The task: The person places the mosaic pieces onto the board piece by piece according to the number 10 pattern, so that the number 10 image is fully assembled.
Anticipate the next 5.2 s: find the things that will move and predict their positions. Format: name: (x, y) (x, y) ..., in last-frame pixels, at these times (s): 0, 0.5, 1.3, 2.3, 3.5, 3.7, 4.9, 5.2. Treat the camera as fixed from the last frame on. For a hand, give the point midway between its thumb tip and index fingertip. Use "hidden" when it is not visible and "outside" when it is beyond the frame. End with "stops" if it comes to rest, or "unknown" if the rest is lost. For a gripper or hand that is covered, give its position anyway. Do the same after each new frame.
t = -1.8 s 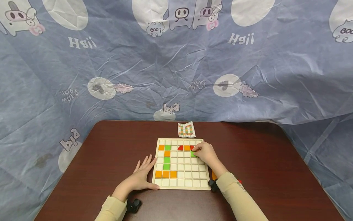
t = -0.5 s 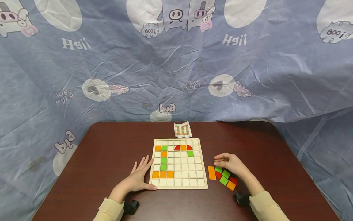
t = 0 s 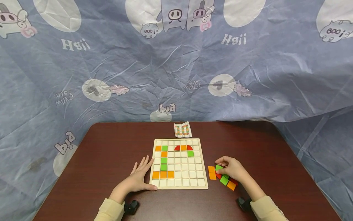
green square tile: (219, 168) (220, 169) (205, 156) (191, 159) stops
right hand: (220, 169) (221, 169) (208, 155) (194, 158) (211, 154) (220, 158) (236, 181) (237, 182)

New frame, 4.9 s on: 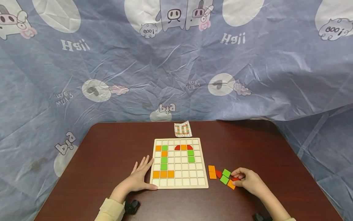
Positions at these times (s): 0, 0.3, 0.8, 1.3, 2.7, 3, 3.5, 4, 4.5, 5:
red quarter-circle tile: (235, 179) (236, 179) (238, 180) (225, 169) (193, 165) (192, 167) (194, 167) (193, 166) (192, 172) (191, 172)
right hand: (236, 180) (237, 181) (238, 182) (225, 170) (196, 167) (195, 168) stops

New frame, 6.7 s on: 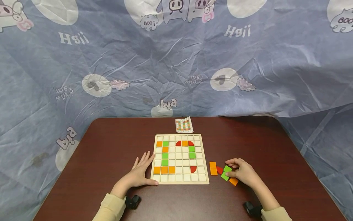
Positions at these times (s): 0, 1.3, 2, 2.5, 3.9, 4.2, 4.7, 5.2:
green square tile: (227, 169) (224, 162) (201, 157) (193, 160) stops
right hand: (229, 170) (228, 163) (205, 155) (197, 158) (206, 154) (213, 154) (216, 161) (215, 166)

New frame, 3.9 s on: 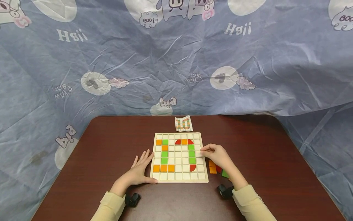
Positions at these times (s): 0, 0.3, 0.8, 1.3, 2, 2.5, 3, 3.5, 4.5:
orange square tile: (211, 163) (211, 163) (211, 163) (212, 163) (213, 163) (213, 162) (201, 155) (188, 160) (185, 168)
right hand: (205, 152) (212, 153) (215, 160) (215, 165) (216, 165) (216, 163) (206, 156) (193, 159) (189, 167)

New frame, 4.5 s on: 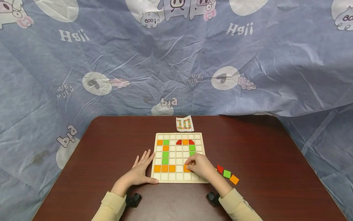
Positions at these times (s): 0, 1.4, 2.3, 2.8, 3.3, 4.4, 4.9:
red quarter-circle tile: (220, 169) (220, 169) (220, 168) (218, 168) (205, 158) (179, 167) (180, 168)
right hand: (190, 167) (216, 160) (221, 170) (221, 170) (207, 160) (182, 167) (182, 167)

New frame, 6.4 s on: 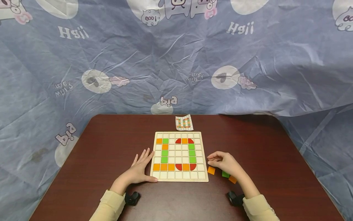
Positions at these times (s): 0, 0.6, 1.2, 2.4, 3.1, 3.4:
orange square tile: (211, 170) (212, 170) (211, 170) (200, 151) (182, 154) (180, 156)
right hand: (212, 161) (214, 171) (215, 172) (203, 152) (186, 154) (183, 156)

